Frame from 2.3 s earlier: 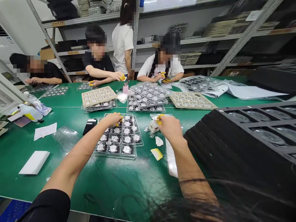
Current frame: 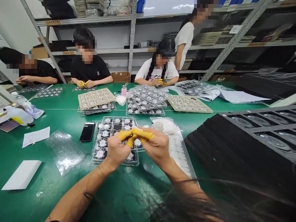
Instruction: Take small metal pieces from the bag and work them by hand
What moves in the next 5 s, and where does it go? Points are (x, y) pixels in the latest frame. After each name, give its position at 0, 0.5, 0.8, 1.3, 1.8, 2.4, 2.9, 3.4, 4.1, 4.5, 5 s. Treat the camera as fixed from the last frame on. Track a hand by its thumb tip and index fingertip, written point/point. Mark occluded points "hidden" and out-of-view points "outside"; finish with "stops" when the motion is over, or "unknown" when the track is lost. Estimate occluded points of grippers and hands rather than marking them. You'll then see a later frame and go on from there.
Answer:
silver watch case: (133, 134) (133, 132) (131, 128) (134, 133) (131, 129) (132, 131) (133, 133) (131, 129) (131, 129) (130, 129) (116, 126)
small white wiping cloth: (136, 129) (136, 127) (140, 127) (137, 126) (148, 121) (140, 125) (136, 127) (139, 124) (145, 124) (137, 129) (149, 124)
left hand: (133, 136)/(134, 132) (133, 136)/(134, 130) (131, 131)/(129, 127) (133, 135)/(136, 131) (134, 132)/(131, 127) (134, 134)/(134, 129) (133, 135)/(135, 129) (134, 133)/(132, 127) (137, 134)/(132, 129) (131, 131)/(129, 127) (119, 125)/(119, 124)
right hand: (140, 135)/(133, 130) (140, 132)/(134, 129) (145, 130)/(141, 127) (139, 133)/(136, 129) (151, 125)/(146, 122) (148, 132)/(138, 128) (146, 134)/(135, 130) (141, 130)/(139, 127) (148, 127)/(145, 123) (141, 132)/(135, 130) (157, 127)/(152, 123)

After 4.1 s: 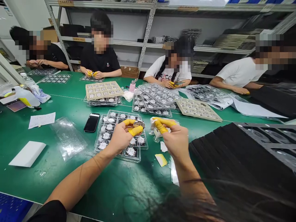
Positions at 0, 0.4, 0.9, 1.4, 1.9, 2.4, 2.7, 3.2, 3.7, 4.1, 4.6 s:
silver watch case: (139, 125) (138, 125) (120, 121) stops
silver watch case: (111, 120) (111, 120) (111, 120) (111, 120) (111, 120) (111, 121) (113, 119) (140, 126) (145, 127) (145, 126) (150, 126)
small white wiping cloth: (153, 122) (144, 126) (157, 122) (164, 124) (152, 128) (151, 135) (152, 131) (155, 125) (147, 124) stops
left hand: (146, 130)/(139, 125) (139, 127)/(137, 123) (124, 120)/(124, 119) (109, 122)/(108, 119) (112, 121)/(109, 118) (111, 121)/(109, 118) (113, 120)/(114, 118) (139, 130)/(142, 126) (140, 131)/(143, 128) (140, 130)/(143, 125) (140, 130)/(141, 124)
right hand: (156, 125)/(153, 121) (149, 130)/(142, 127) (167, 127)/(161, 122) (164, 126)/(163, 122) (156, 129)/(154, 126) (150, 132)/(148, 131) unknown

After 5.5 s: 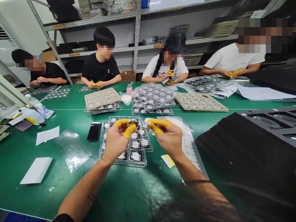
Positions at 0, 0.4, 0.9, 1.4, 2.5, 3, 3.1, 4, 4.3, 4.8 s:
silver watch case: (131, 126) (140, 131) (140, 134) (142, 132) (137, 133) (140, 132) (139, 133) (138, 132) (138, 133) (137, 130)
small white wiping cloth: (148, 122) (145, 127) (141, 129) (142, 127) (141, 129) (143, 126) (143, 127) (146, 129) (144, 129) (141, 127)
left hand: (138, 127)/(133, 123) (141, 135)/(141, 130) (138, 134)/(141, 130) (139, 134)/(139, 130) (139, 135)/(142, 132) (139, 134)/(141, 129) (139, 135)/(141, 131) (148, 135)/(139, 134) (147, 136)/(140, 134) (143, 132)/(134, 128)
right hand: (150, 125)/(147, 123) (146, 132)/(141, 129) (151, 132)/(140, 129) (146, 132)/(139, 128) (144, 132)/(138, 130) (147, 131)/(141, 130) (147, 132)/(141, 131) (144, 129)/(143, 126) (143, 130)/(142, 128) (141, 128)/(140, 129)

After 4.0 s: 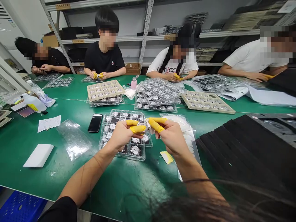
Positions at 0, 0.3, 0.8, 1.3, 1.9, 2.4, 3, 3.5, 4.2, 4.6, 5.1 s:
silver watch case: (142, 126) (142, 127) (145, 123) (128, 110) (114, 119) stops
silver watch case: (136, 116) (136, 116) (136, 116) (136, 116) (136, 116) (136, 116) (136, 112) (137, 121) (139, 124) (140, 126) (138, 126)
small white wiping cloth: (149, 124) (147, 123) (144, 122) (145, 121) (155, 124) (163, 121) (165, 126) (152, 126) (152, 124) (144, 123) (142, 122)
left hand: (151, 130)/(142, 128) (150, 131)/(142, 129) (146, 127)/(136, 122) (125, 110)/(120, 109) (115, 118)/(114, 117) (129, 115)/(128, 113) (138, 113)/(135, 111) (142, 124)/(141, 120) (142, 126)/(143, 123) (139, 129)/(143, 127) (137, 128)/(141, 125)
right hand: (147, 124)/(146, 121) (146, 125)/(144, 123) (144, 123)/(143, 124) (144, 123)/(142, 125) (157, 123)/(156, 118) (167, 121)/(166, 119) (167, 123)/(161, 120) (154, 125)/(150, 120) (149, 125)/(146, 119) (149, 127)/(142, 125) (148, 130)/(138, 124)

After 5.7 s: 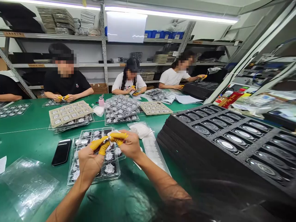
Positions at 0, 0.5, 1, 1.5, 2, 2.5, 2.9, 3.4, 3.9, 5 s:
silver watch case: (107, 140) (105, 145) (106, 142) (105, 144) (99, 139) (107, 140) (107, 142) (106, 142) (107, 142) (109, 142)
small white wiping cloth: (111, 134) (109, 138) (113, 134) (113, 146) (116, 132) (113, 135) (112, 133) (111, 134) hidden (115, 136)
right hand: (115, 139)/(108, 137) (115, 145)/(104, 143) (118, 138)/(111, 137) (111, 142)/(112, 144) (114, 136)/(112, 135) (121, 138)/(110, 137) (108, 142)/(106, 139) (110, 141)/(107, 139) unknown

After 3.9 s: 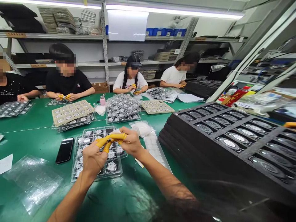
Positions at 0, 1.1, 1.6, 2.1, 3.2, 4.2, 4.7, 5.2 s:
small white wiping cloth: hidden (117, 135) (110, 145) (116, 133) stops
left hand: (107, 142)/(109, 138) (106, 145)/(110, 139) (100, 141)/(104, 139) (113, 141)/(108, 136) (115, 142)/(112, 137) (110, 145)/(112, 138) (109, 146)/(112, 138) (112, 141)/(110, 138)

